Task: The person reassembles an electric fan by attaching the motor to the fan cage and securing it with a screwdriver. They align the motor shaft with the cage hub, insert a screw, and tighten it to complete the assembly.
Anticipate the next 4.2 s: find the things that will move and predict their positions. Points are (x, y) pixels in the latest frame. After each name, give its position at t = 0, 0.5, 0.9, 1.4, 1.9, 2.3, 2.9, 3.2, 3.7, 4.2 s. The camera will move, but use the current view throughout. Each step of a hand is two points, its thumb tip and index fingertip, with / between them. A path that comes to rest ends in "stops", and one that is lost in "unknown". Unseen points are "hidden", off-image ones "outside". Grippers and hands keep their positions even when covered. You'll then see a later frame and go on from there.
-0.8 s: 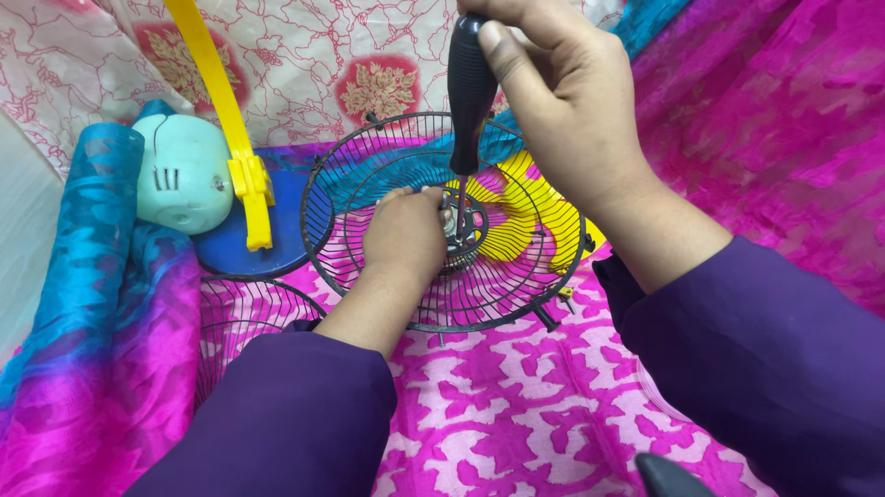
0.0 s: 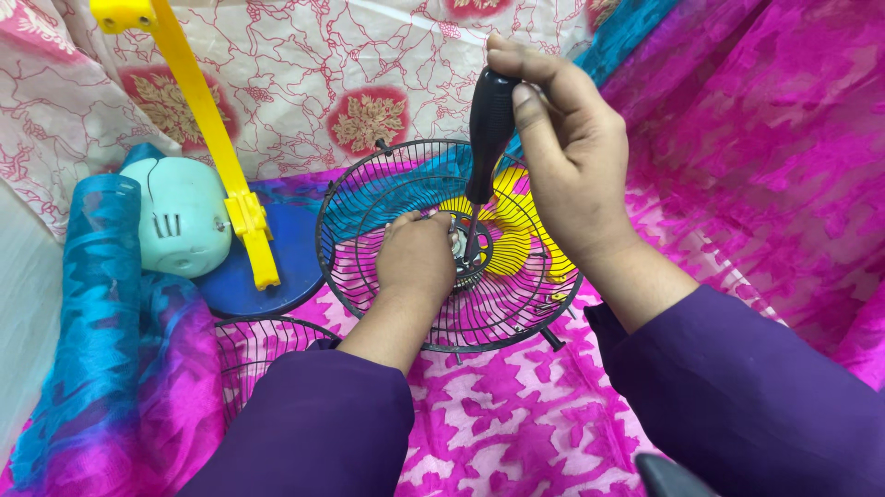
black-handled screwdriver: (485, 155) (474, 160) (495, 158) (489, 161) (478, 162) (476, 162) (495, 158) (489, 158) (495, 164) (496, 170)
right hand: (515, 95)/(500, 60) (486, 105)/(484, 62) (528, 108)/(526, 47) (516, 112)/(515, 61) (505, 109)/(502, 70) (507, 117)/(503, 82) (503, 118)/(532, 80) (494, 118)/(501, 55) (514, 118)/(503, 53) (480, 126)/(521, 77)

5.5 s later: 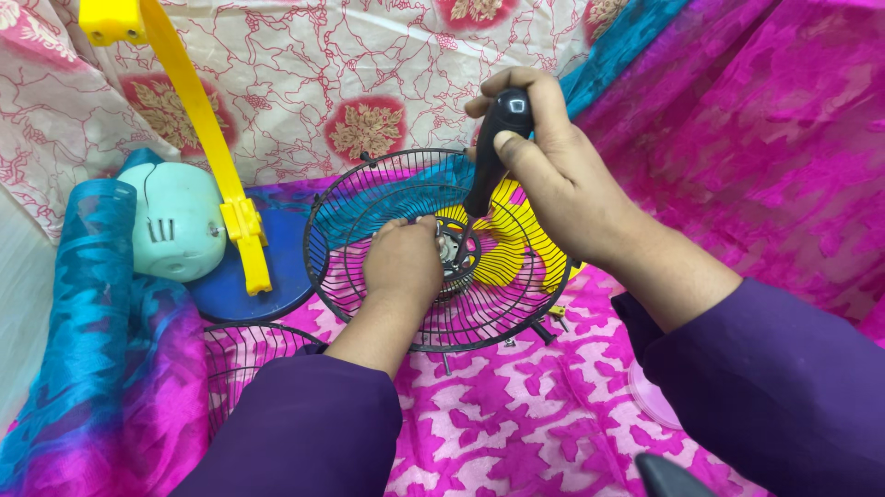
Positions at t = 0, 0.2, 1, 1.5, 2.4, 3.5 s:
black-handled screwdriver: (485, 177) (468, 176) (485, 167) (502, 176) (639, 239) (596, 264)
right hand: (503, 143)/(494, 91) (470, 152)/(458, 88) (482, 113)/(492, 83) (516, 108)/(510, 103) (626, 270)/(624, 249) (558, 319)/(549, 295)

